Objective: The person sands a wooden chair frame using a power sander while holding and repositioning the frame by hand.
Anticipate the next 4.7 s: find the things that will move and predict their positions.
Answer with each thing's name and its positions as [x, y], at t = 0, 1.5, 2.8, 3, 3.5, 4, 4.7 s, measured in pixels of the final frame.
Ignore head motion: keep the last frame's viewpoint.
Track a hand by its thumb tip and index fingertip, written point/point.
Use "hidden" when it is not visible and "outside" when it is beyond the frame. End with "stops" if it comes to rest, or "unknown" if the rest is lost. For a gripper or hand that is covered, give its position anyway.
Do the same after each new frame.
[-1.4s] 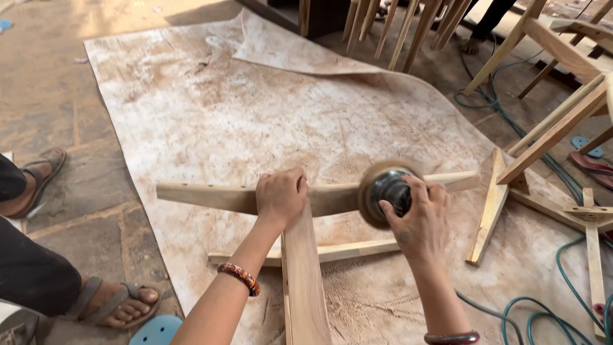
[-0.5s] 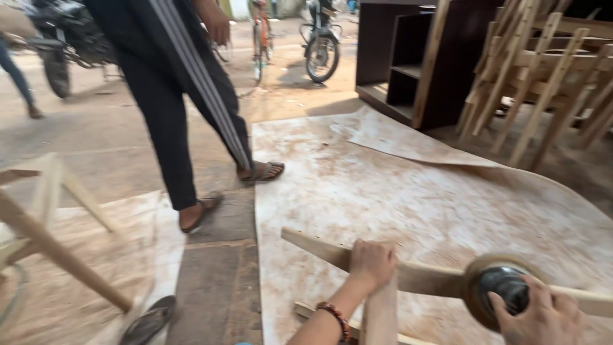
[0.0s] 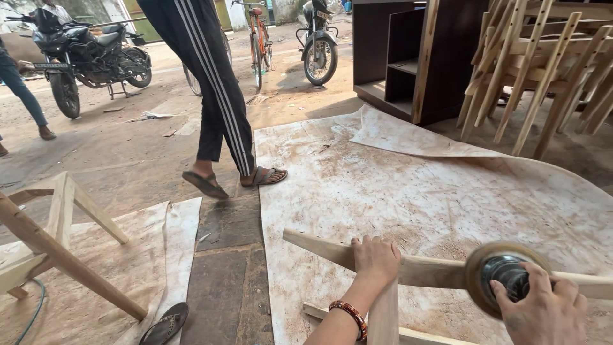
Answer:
power sander: [508, 280] [479, 283] [608, 270] [587, 268] [467, 260] [407, 255] [332, 239]
wooden chair frame: [383, 309] [408, 325] [399, 322] [399, 320] [408, 327] [425, 341] [433, 335]
left hand: [395, 245]/[387, 251] [421, 235]/[412, 247] [424, 248]/[411, 253] [423, 245]/[412, 253] [415, 235]/[404, 221] [316, 219]/[306, 210] [288, 225]/[296, 228]
right hand: [496, 287]/[532, 268] [462, 296]/[478, 276] [587, 252]/outside [563, 252]/[600, 235] [452, 248]/[472, 232] [394, 243]/[412, 219] [320, 230]/[337, 210]

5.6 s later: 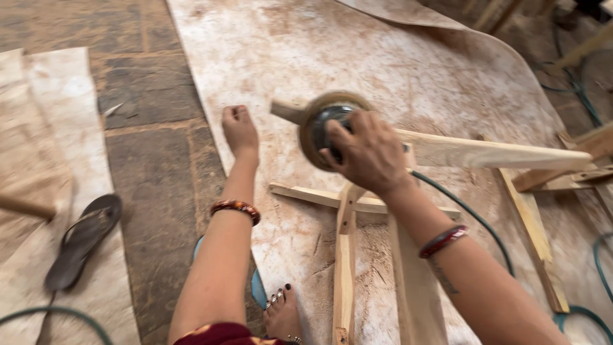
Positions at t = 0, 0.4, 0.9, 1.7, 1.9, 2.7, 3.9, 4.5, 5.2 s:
power sander: [335, 130] [337, 131] [298, 108] [427, 122] [462, 127] [346, 104] [337, 117] [361, 117] [310, 109]
wooden chair frame: [410, 206] [410, 206] [410, 206] [410, 206] [410, 206] [406, 201] [404, 205] [406, 198] [405, 192]
left hand: [241, 107]/[248, 112] [241, 101]/[246, 104] [236, 102]/[240, 103] [245, 105]/[248, 104] [250, 97]/[253, 99] [257, 90]/[264, 90] [241, 77]/[261, 95] [255, 90]/[263, 97] [239, 84]/[247, 83]
right hand: [321, 148]/[328, 127] [325, 153]/[331, 131] [279, 122]/[287, 95] [412, 103]/[434, 85] [453, 111]/[479, 91] [341, 106]/[360, 84] [328, 132]/[342, 110] [350, 98]/[368, 76] [301, 110]/[312, 82]

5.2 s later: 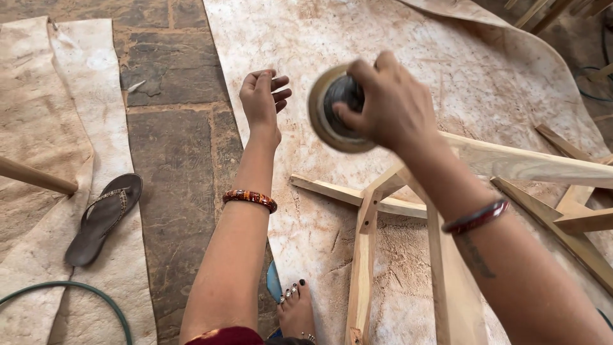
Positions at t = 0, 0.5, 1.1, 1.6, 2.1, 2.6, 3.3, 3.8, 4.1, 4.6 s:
power sander: [347, 107] [380, 100] [453, 121] [529, 136] [597, 152] [513, 146] [485, 169] [485, 137] [480, 175] [563, 164]
wooden chair frame: [443, 209] [443, 209] [436, 203] [429, 202] [426, 196] [424, 205] [408, 205] [405, 204] [402, 201] [396, 202]
left hand: [266, 73]/[275, 73] [265, 80]/[270, 77] [280, 73]/[287, 74] [296, 80]/[296, 75] [286, 77]/[297, 73] [282, 82]/[294, 71] [418, 123]/[397, 131] [415, 120]/[393, 130] [414, 119]/[389, 135] [416, 122]/[393, 138]
right hand: [336, 108]/[351, 77] [369, 77]/[389, 48] [443, 100]/[463, 75] [523, 114]/[551, 93] [595, 127]/outside [508, 142]/[538, 124] [469, 192]/[493, 180] [467, 149]/[500, 132] [454, 194]/[480, 186] [560, 159]/[605, 147]

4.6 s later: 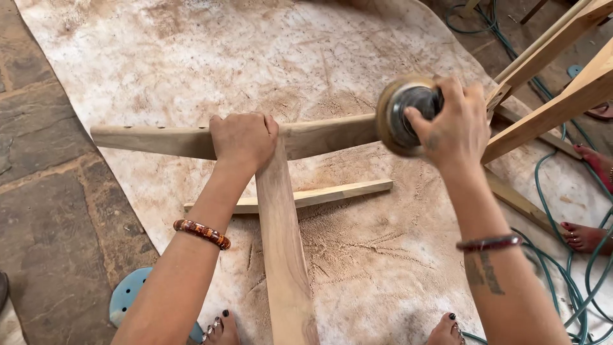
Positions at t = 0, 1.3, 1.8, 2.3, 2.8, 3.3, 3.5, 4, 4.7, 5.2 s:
power sander: [412, 115] [335, 110] [322, 108] [350, 97] [390, 99] [333, 106] [354, 113] [457, 117] [432, 172] [398, 114]
wooden chair frame: [277, 199] [279, 198] [279, 198] [279, 191] [279, 194] [275, 194] [273, 194] [283, 195] [299, 194] [300, 193]
left hand: [267, 115]/[258, 136] [269, 120]/[268, 118] [266, 121]/[262, 107] [263, 119]/[265, 109] [271, 119]/[268, 111] [264, 120]/[267, 120] [274, 117]/[266, 123] [241, 107]/[173, 87] [198, 113]/[189, 130] [198, 116]/[190, 133]
right hand: [408, 112]/[438, 89] [314, 96]/[324, 66] [302, 95]/[312, 57] [327, 85]/[337, 58] [371, 81]/[391, 59] [315, 88]/[333, 66] [344, 104]/[360, 80] [453, 116]/[482, 99] [425, 185]/[451, 149] [392, 125]/[417, 88]

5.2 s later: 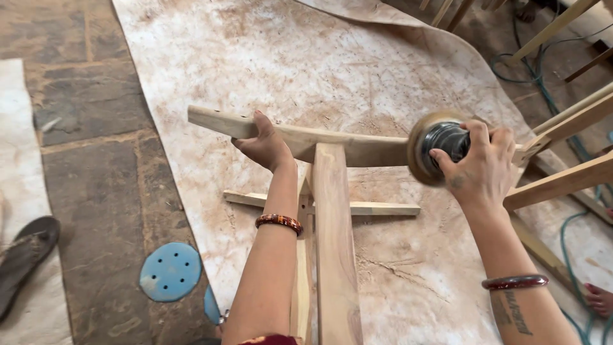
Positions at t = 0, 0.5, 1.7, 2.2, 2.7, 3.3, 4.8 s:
power sander: [443, 148] [412, 145] [381, 151] [390, 155] [516, 152] [391, 129] [310, 104]
wooden chair frame: [331, 201] [340, 200] [330, 196] [325, 199] [320, 196] [324, 199] [331, 200]
left hand: [258, 112]/[243, 126] [196, 105]/[165, 119] [225, 87]/[227, 93] [220, 87]/[224, 95] [218, 89]/[225, 94] [220, 88]/[223, 95] [236, 99]/[232, 98]
right hand: [435, 156]/[466, 128] [402, 156]/[426, 134] [366, 171]/[387, 141] [373, 174]/[397, 145] [503, 158]/[548, 141] [375, 108]/[394, 94] [305, 97]/[325, 79]

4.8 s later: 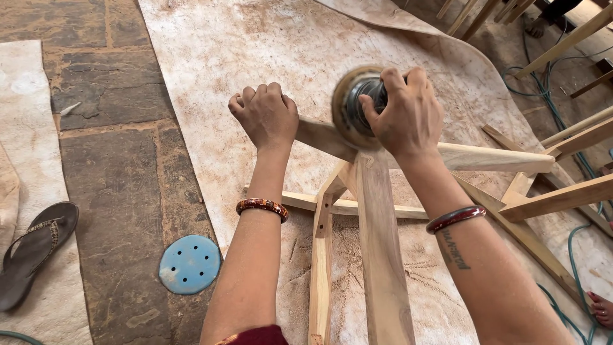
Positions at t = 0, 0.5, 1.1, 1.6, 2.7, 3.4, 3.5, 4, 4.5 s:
power sander: [368, 105] [365, 104] [369, 106] [369, 109] [368, 102] [449, 132] [438, 132] [368, 96] [399, 96]
right hand: [364, 98]/[386, 81] [361, 98]/[383, 80] [364, 97]/[389, 80] [364, 100]/[389, 83] [366, 95]/[388, 76] [448, 113]/[471, 102] [433, 111]/[456, 100] [356, 99]/[382, 80] [386, 117]/[408, 88]

